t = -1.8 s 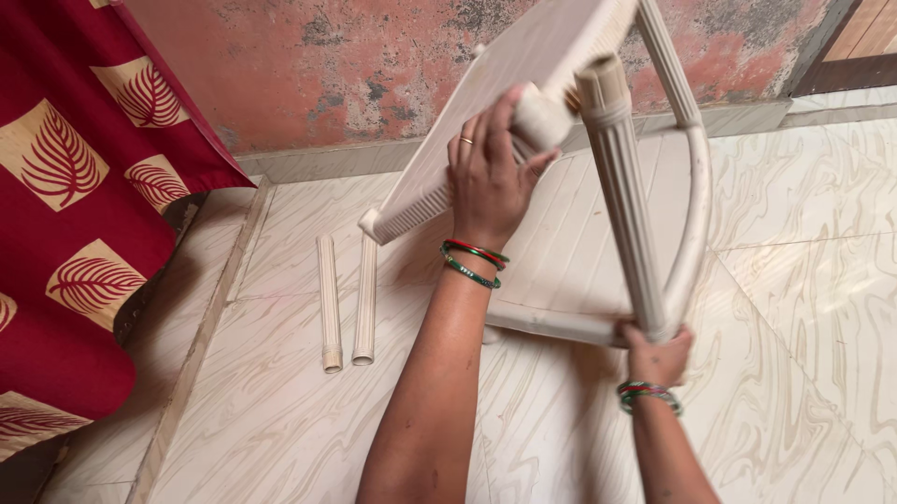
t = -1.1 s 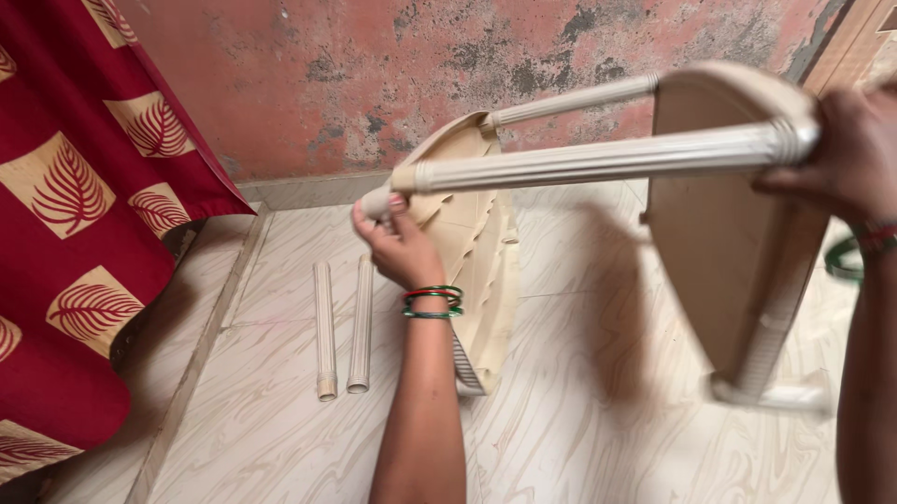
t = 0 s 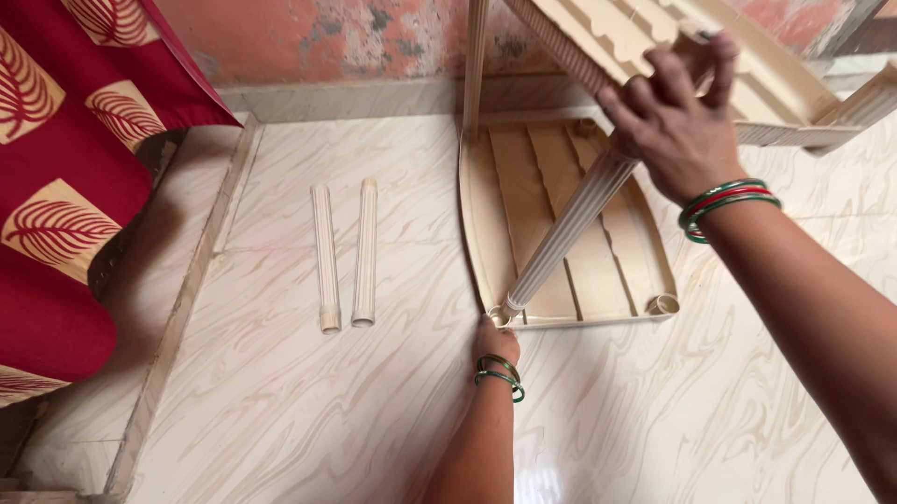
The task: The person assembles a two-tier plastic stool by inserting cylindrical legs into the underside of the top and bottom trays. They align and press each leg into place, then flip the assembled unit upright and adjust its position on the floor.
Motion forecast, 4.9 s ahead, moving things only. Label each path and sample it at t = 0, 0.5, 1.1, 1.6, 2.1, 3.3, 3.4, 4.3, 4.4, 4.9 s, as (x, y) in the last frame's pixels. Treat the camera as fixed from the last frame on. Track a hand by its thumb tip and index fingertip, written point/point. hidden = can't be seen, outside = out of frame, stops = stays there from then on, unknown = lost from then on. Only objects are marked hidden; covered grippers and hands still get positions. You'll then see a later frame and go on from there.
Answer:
beige two-tier plastic stool frame: (617, 154) (596, 169) (608, 146) (581, 161) (578, 169) (617, 157) (619, 156) (617, 164) (616, 162) (594, 141)
left hand: (507, 325)/(486, 313) (513, 330)/(499, 334) (512, 329)/(501, 329) (511, 328)/(500, 325) (515, 326)/(501, 325) (580, 217)/(564, 209) (579, 218)/(565, 208) (514, 119)/(530, 125) (523, 116)/(531, 124) (512, 95)/(514, 104)
right hand: (642, 115)/(608, 86) (601, 143)/(598, 84) (516, 258)/(522, 255) (509, 268)/(515, 263) (504, 267)/(509, 271) (517, 277)/(512, 263) (519, 274)/(512, 258) (500, 253)/(512, 256) (504, 254)/(515, 259) (499, 272)/(517, 246)

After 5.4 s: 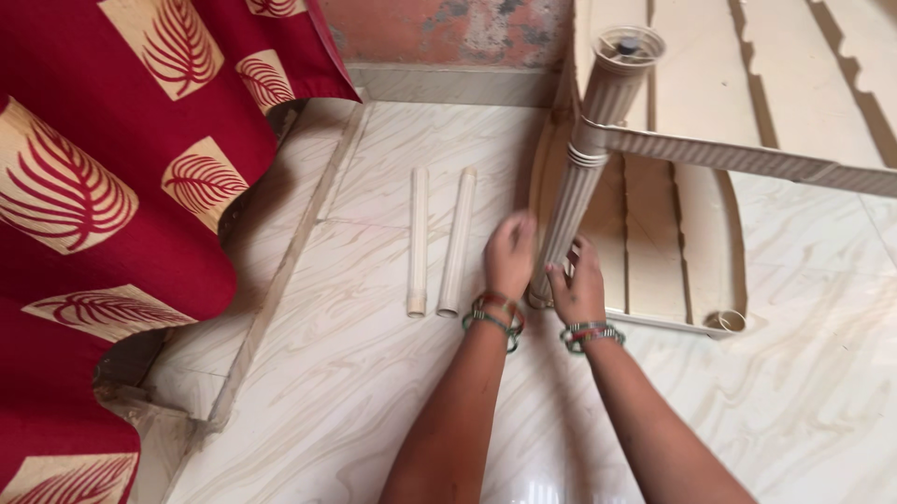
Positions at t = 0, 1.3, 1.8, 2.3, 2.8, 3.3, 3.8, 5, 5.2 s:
ribbed cylindrical plastic leg: (458, 242) (639, 274) (834, 327) (776, 346) (793, 338) (881, 315) (867, 320) (874, 322) (875, 304)
left hand: (528, 219)/(525, 216) (643, 242)/(595, 276) (744, 372)/(740, 310) (699, 295)/(692, 267) (759, 287)/(746, 247) outside outside/(893, 208) (859, 300)/(840, 264) outside/(891, 199)
right hand: (550, 265)/(574, 232) (599, 286)/(634, 256) outside (861, 379)/(841, 400) (838, 370)/(812, 364) (819, 332)/(873, 307) (823, 324)/(864, 301) (821, 325)/(883, 296) (853, 296)/outside

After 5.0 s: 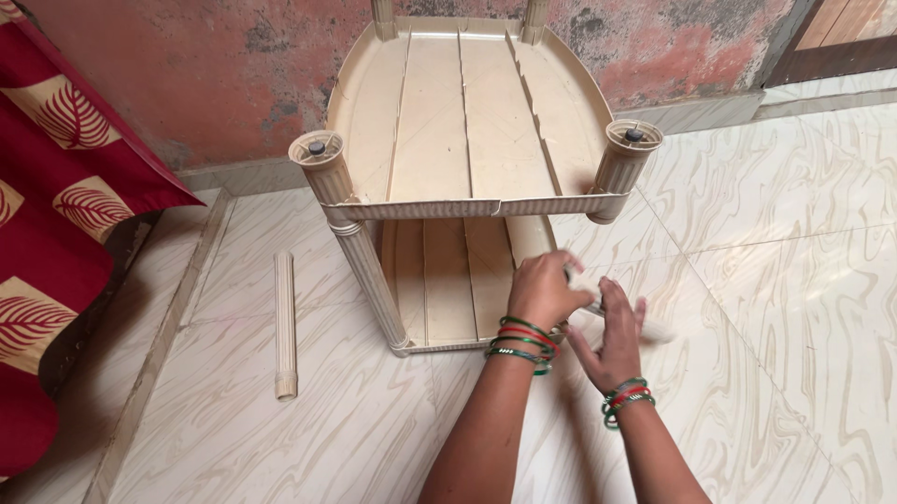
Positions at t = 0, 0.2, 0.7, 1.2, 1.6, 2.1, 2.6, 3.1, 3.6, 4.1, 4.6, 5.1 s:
beige two-tier plastic stool frame: (462, 193) (462, 193) (455, 196) (462, 196) (457, 196) (450, 194) (452, 199) (462, 203) (465, 206) (471, 209) (476, 201) (461, 195)
ribbed cylindrical plastic leg: (610, 311) (604, 297) (591, 302) (582, 300) (589, 280) (582, 263) (572, 264) (569, 268) (569, 268) (575, 273) (581, 282) (568, 292)
left hand: (591, 297)/(574, 271) (588, 237)/(572, 217) (521, 193)/(527, 201) (523, 194)/(532, 204) (513, 203)/(525, 209) (539, 359)/(546, 332) (533, 375)/(539, 343) (532, 375)/(538, 344) (530, 376)/(535, 344) (531, 371)/(536, 343) (534, 375)/(535, 340) (575, 239)/(557, 210)
right hand: (592, 320)/(618, 287) (593, 293)/(627, 257) (581, 272)/(611, 240) (592, 252)/(577, 244) (565, 242)/(576, 238) (551, 227)/(565, 224) (558, 227)/(568, 227) (559, 229)/(568, 232) (560, 230)/(572, 231) (568, 239)/(576, 240) (569, 254)/(583, 248) (571, 231)/(567, 215)

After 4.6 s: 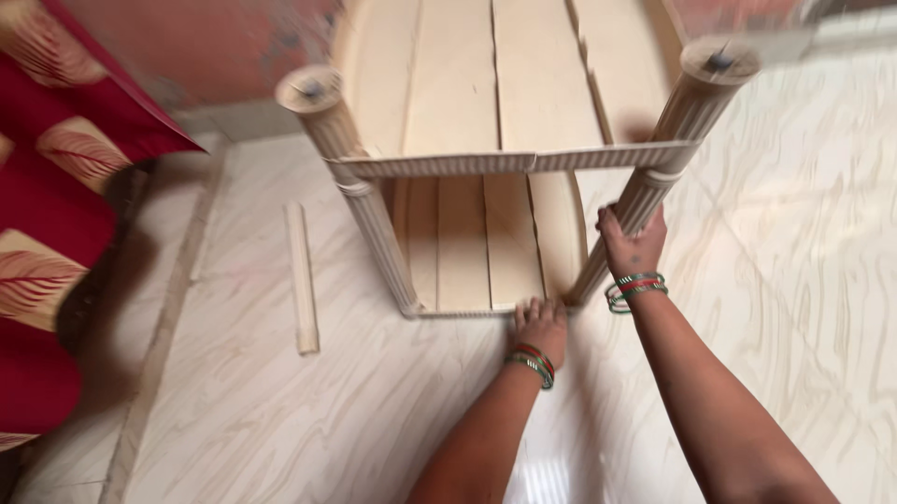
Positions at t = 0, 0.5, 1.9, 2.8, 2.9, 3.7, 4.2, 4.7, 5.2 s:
beige two-tier plastic stool frame: (498, 151) (488, 143) (490, 142) (490, 138) (486, 137) (502, 135) (478, 144) (486, 149) (525, 143)
ribbed cylindrical plastic leg: (617, 241) (605, 252) (663, 168) (660, 172) (656, 175) (665, 172) (643, 188) (592, 256) (544, 278)
left hand: (557, 337)/(558, 301) (630, 192)/(611, 157) (648, 164)/(633, 152) (642, 162)/(627, 156) (634, 156)/(626, 155) (642, 160)/(633, 156) (612, 167)/(620, 138) (539, 184)/(558, 151) (439, 246)/(394, 227)
right hand: (604, 210)/(621, 203) (612, 183)/(608, 165) (627, 154)/(630, 152) (630, 150)/(634, 154) (623, 150)/(633, 156) (633, 146)/(629, 151) (603, 169)/(611, 174) (601, 176)/(620, 163) (520, 270)/(525, 250)

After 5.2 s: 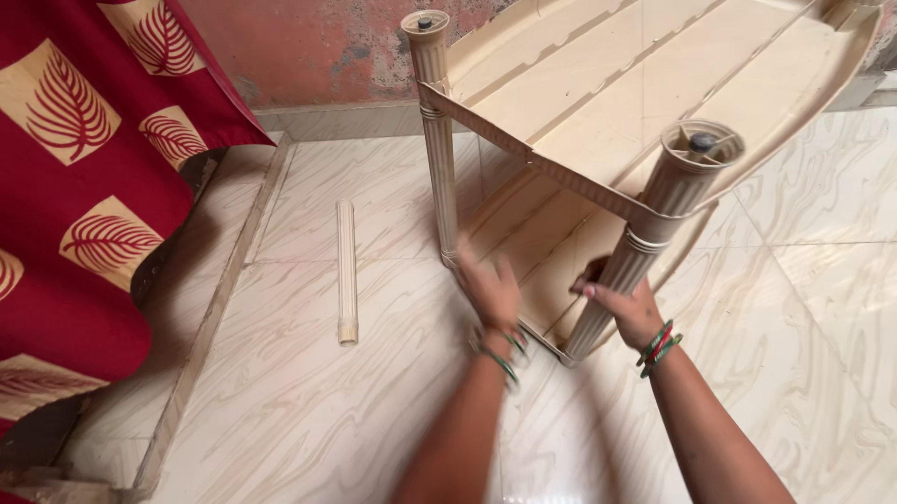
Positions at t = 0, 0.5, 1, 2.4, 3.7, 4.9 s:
beige two-tier plastic stool frame: (603, 161) (587, 180) (593, 174) (592, 173) (652, 172) (648, 183)
ribbed cylindrical plastic leg: (608, 297) (584, 272) (583, 271) (582, 271) (769, 269) (871, 223)
left hand: (501, 254)/(460, 231) (548, 337)/(527, 325) (552, 338)/(536, 322) (551, 331)/(550, 321) (557, 280)/(540, 261) (554, 315)/(554, 316)
right hand: (585, 286)/(588, 267) (569, 312)/(569, 319) (559, 333)/(560, 330) (553, 318)/(562, 319) (721, 295)/(754, 292) (566, 294)/(571, 295)

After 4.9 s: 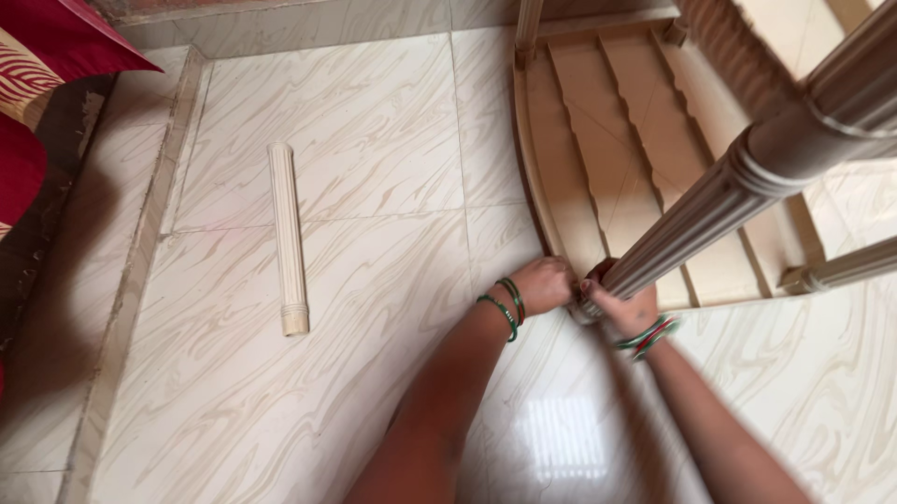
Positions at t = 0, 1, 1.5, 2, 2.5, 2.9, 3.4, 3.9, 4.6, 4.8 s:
beige two-tier plastic stool frame: (701, 119) (837, 68) outside (841, 76) (822, 80) (834, 54) (831, 63) (803, 61) (779, 95) (782, 99)
left hand: (561, 293)/(561, 294) (625, 262)/(640, 245) outside outside outside outside outside outside (678, 63)/(642, 11) (635, 77)/(601, 59)
right hand: (586, 282)/(592, 281) (712, 274)/(759, 272) (857, 268)/outside outside outside outside outside outside outside outside

